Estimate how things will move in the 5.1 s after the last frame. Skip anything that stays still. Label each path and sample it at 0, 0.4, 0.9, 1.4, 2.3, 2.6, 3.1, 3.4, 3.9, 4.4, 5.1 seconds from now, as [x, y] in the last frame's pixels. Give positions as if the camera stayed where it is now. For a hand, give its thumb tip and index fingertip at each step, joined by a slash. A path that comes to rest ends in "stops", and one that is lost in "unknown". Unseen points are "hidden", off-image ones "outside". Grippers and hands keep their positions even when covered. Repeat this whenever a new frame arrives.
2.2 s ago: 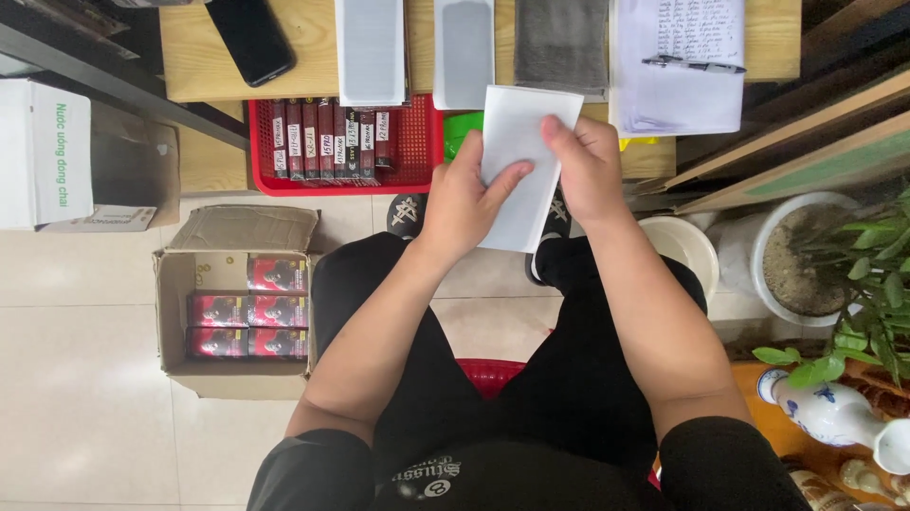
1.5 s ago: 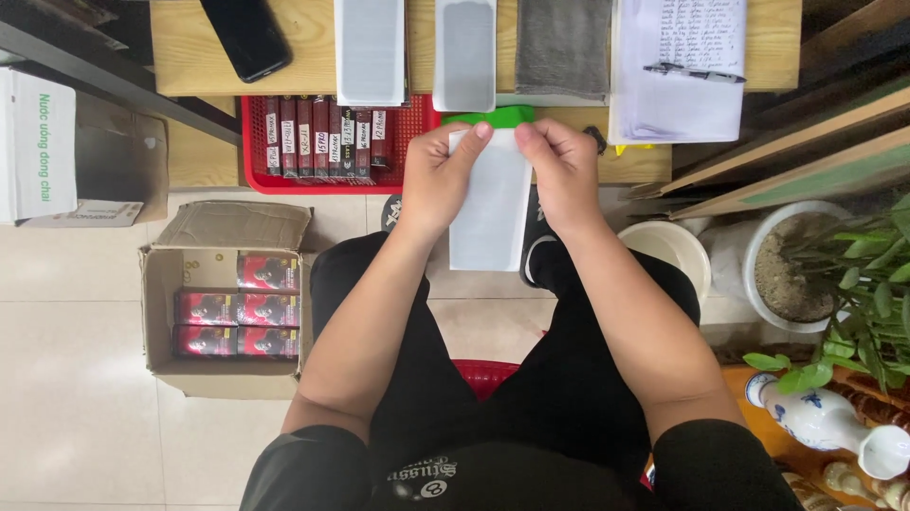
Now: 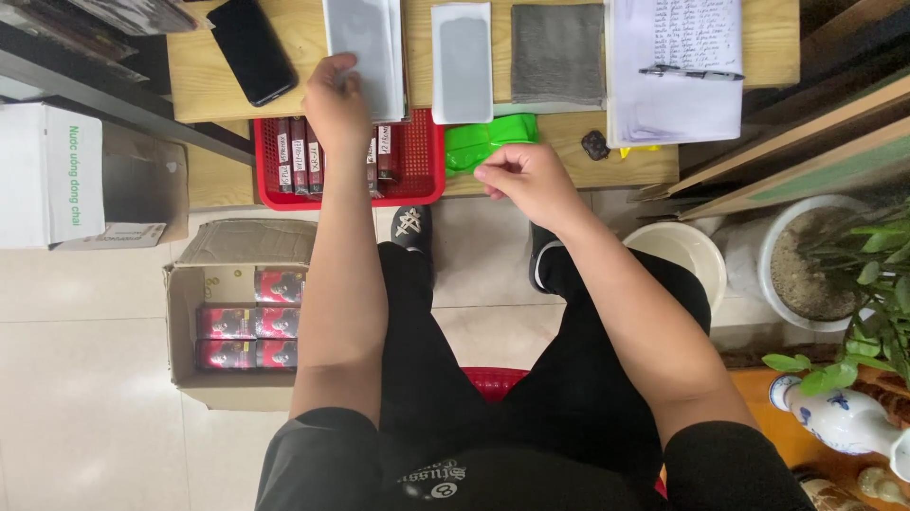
white paper sleeve: [462, 62] [462, 62] [462, 62] [462, 62] [460, 61] [462, 62] [482, 91] [494, 91] [452, 169] [472, 184] [450, 177]
black screen protector with eagle print: hidden hidden hidden hidden hidden hidden hidden hidden hidden [485, 110] [460, 126]
left hand: [347, 80]/[355, 60] [379, 92]/[366, 69] [398, 98]/[356, 68] [443, 90]/[408, 76] [464, 111]/[466, 127] [460, 111]/[464, 126] [474, 139]/[477, 151] [457, 132]/[461, 123] [403, 128]/[515, 141] [439, 140]/[530, 170] [437, 129]/[503, 146]
right hand: [479, 171]/[479, 178] [474, 172]/[475, 182] [474, 175]/[474, 185] [485, 163]/[486, 174] [496, 165]/[496, 166] [493, 166]/[494, 166] [507, 120]/[512, 134] [488, 140]/[490, 176] [465, 227]/[471, 248] [510, 272]/[484, 241] [508, 179]/[503, 171]

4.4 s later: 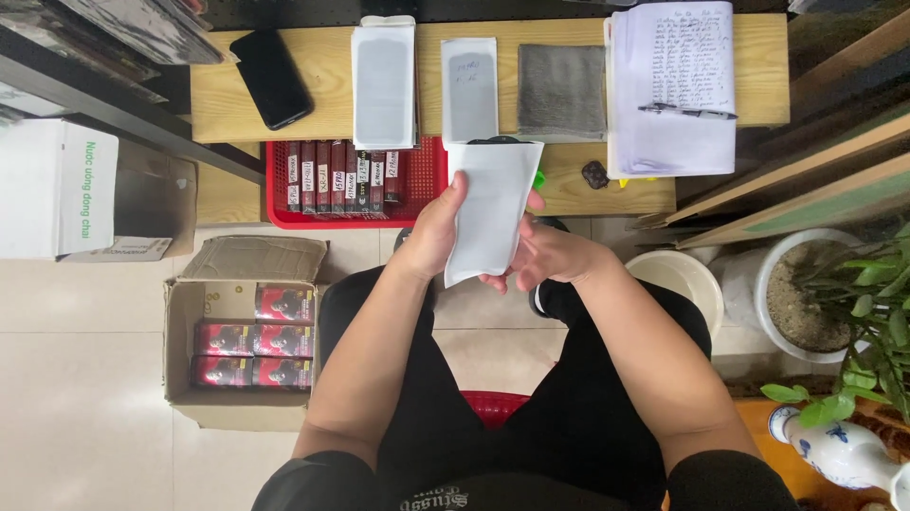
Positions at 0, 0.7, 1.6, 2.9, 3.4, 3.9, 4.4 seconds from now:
white paper sleeve: [488, 210] [470, 202] [551, 283] [489, 229] [487, 230] [466, 214] [438, 202]
black screen protector with eagle print: [498, 141] [473, 154] [610, 163] [501, 205] [500, 207] [476, 190] [448, 177]
left hand: [455, 168]/[539, 198] [453, 157]/[513, 174] [541, 238]/[604, 269] [462, 172]/[536, 188] [473, 177]/[532, 182] [445, 154]/[498, 151] [406, 139]/[472, 138]
right hand: [517, 294]/[491, 264] [516, 205]/[511, 197] [688, 109]/[631, 75] [569, 160]/[581, 195] [538, 205]/[530, 132] [491, 266]/[464, 199] [466, 302]/[435, 251]

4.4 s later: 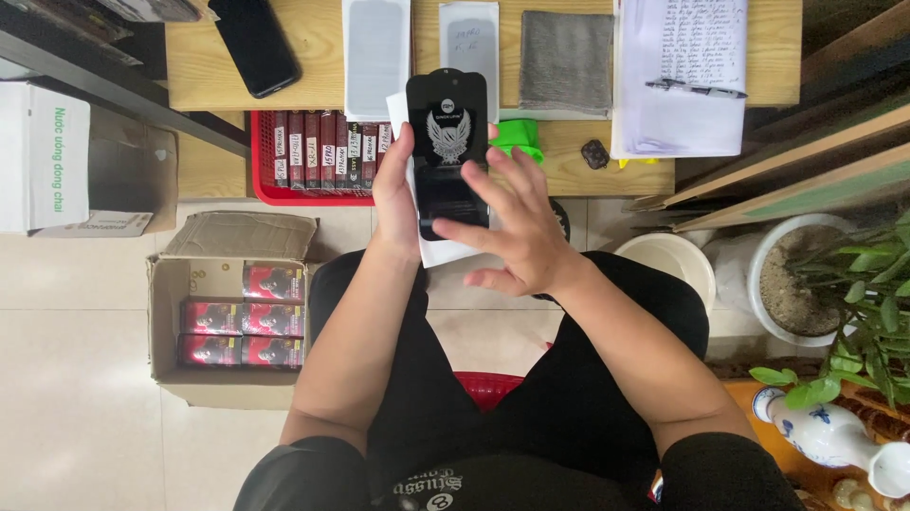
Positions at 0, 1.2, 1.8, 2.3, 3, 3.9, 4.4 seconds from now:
white paper sleeve: [438, 182] [432, 179] [487, 212] [443, 181] [489, 212] [486, 210] [492, 214]
black screen protector with eagle print: [449, 155] [445, 155] [504, 203] [456, 164] [501, 204] [498, 200] [507, 203]
left hand: [405, 113]/[476, 113] [392, 110]/[468, 109] [484, 159]/[516, 151] [411, 122]/[478, 121] [481, 156]/[513, 144] [468, 156]/[526, 158] [489, 163]/[525, 143]
right hand: [466, 288]/[435, 234] [450, 307]/[410, 254] [549, 196]/[527, 120] [452, 309]/[412, 253] [515, 232]/[483, 152] [541, 198]/[538, 111] [509, 215]/[503, 138]

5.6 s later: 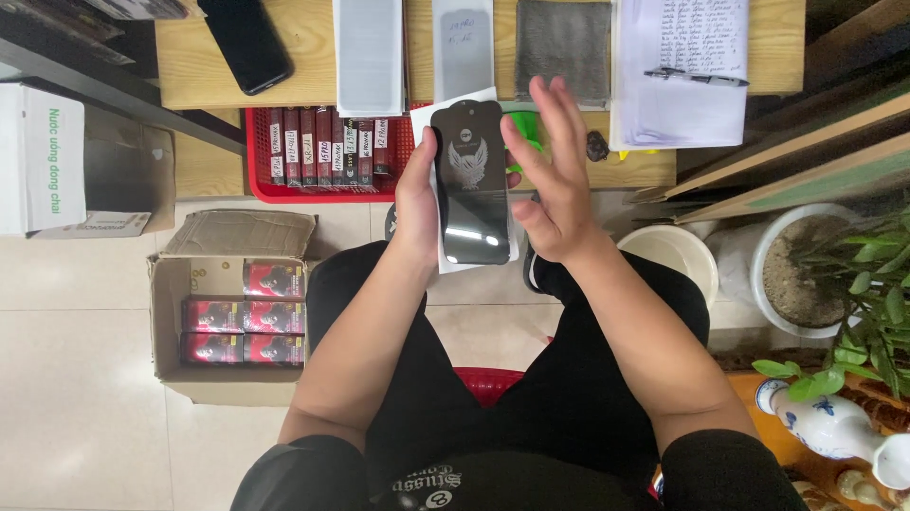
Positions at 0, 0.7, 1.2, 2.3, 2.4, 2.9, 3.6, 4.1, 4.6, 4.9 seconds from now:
white paper sleeve: [464, 185] [412, 147] [410, 145] [410, 151] [411, 151] [422, 153] [436, 173] [483, 203] [459, 177] [438, 168]
black screen protector with eagle print: [471, 182] [412, 143] [409, 142] [410, 145] [412, 145] [430, 149] [459, 169] [504, 209] [467, 177] [448, 162]
left hand: [428, 128]/[490, 121] [368, 104]/[424, 83] [350, 99]/[413, 71] [342, 106]/[388, 65] [344, 106]/[391, 66] [366, 108]/[401, 70] [435, 126]/[451, 83] [520, 200]/[522, 128] [438, 116]/[492, 97] [397, 119]/[451, 76]
right hand: [526, 209]/[504, 122] [497, 272]/[455, 204] [490, 282]/[449, 214] [512, 270]/[481, 192] [508, 269]/[477, 194] [483, 293]/[447, 224] [491, 275]/[446, 216] [538, 226]/[497, 166] [485, 263]/[458, 188] [451, 288]/[408, 237]

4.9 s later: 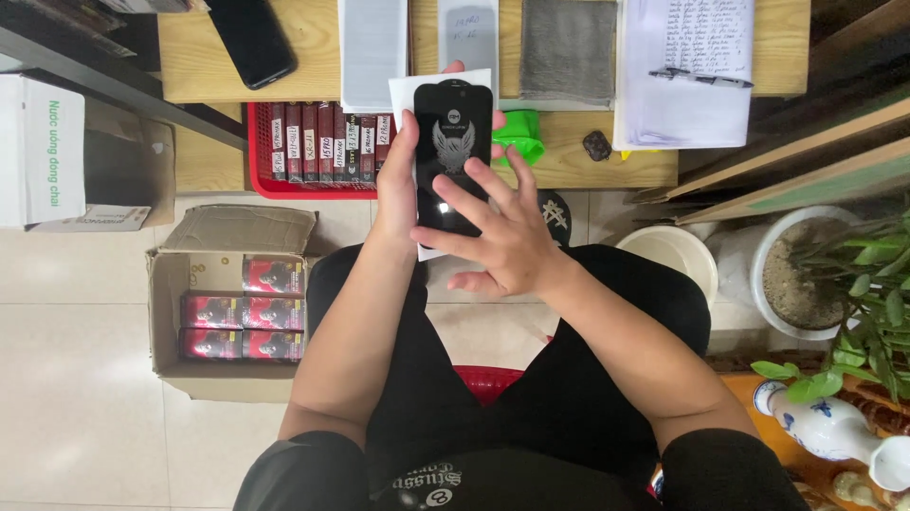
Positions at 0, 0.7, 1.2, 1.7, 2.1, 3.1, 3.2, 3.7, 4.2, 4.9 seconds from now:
white paper sleeve: [444, 165] [487, 199] [481, 195] [473, 183] [487, 166] [457, 150] [470, 154] [486, 163] [491, 171] [489, 163]
black screen protector with eagle print: [454, 159] [501, 211] [497, 201] [490, 193] [514, 177] [569, 138] [571, 144] [571, 151] [568, 146] [567, 141]
left hand: [404, 115]/[458, 72] [488, 156]/[528, 162] [481, 148]/[524, 145] [467, 146]/[508, 110] [502, 157]/[500, 105] [443, 110]/[465, 136] [461, 120]/[475, 149] [491, 132]/[495, 163] [495, 137]/[505, 159] [485, 134]/[496, 144]
right hand: [455, 286]/[413, 234] [541, 200]/[517, 124] [518, 207]/[500, 127] [538, 183]/[527, 105] [525, 161]/[539, 92] [623, 122]/[548, 103] [626, 131]/[547, 110] [626, 141]/[552, 115] [620, 135]/[544, 113] [615, 129]/[553, 106]

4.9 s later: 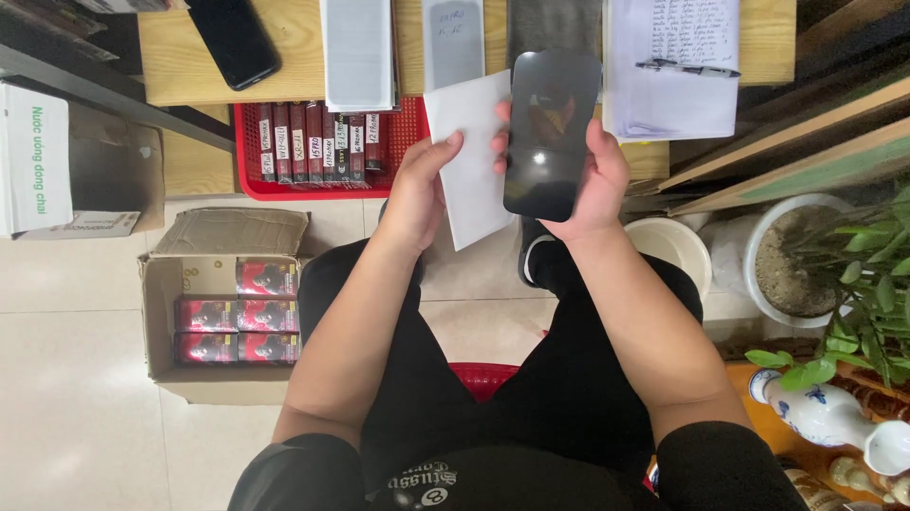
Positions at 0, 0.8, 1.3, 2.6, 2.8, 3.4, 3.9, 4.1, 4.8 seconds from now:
black screen protector with eagle print: [550, 135] [548, 140] [548, 138] [540, 137] [540, 136] [538, 139] [536, 146] [536, 149] [592, 122]
left hand: [468, 129]/[481, 140] [452, 130]/[471, 128] [484, 125]/[484, 131] [470, 124]/[460, 137] [468, 122]/[458, 136] [478, 121]/[471, 138] [486, 113]/[495, 134] [486, 121]/[492, 140] [477, 143]/[466, 159]
right hand: [598, 121]/[535, 100] [593, 137]/[531, 102] [597, 127]/[526, 103] [589, 113]/[524, 107] [588, 112]/[524, 106] [584, 115]/[524, 104] [586, 130]/[520, 114] [583, 135]/[521, 115] [620, 128]/[654, 32]

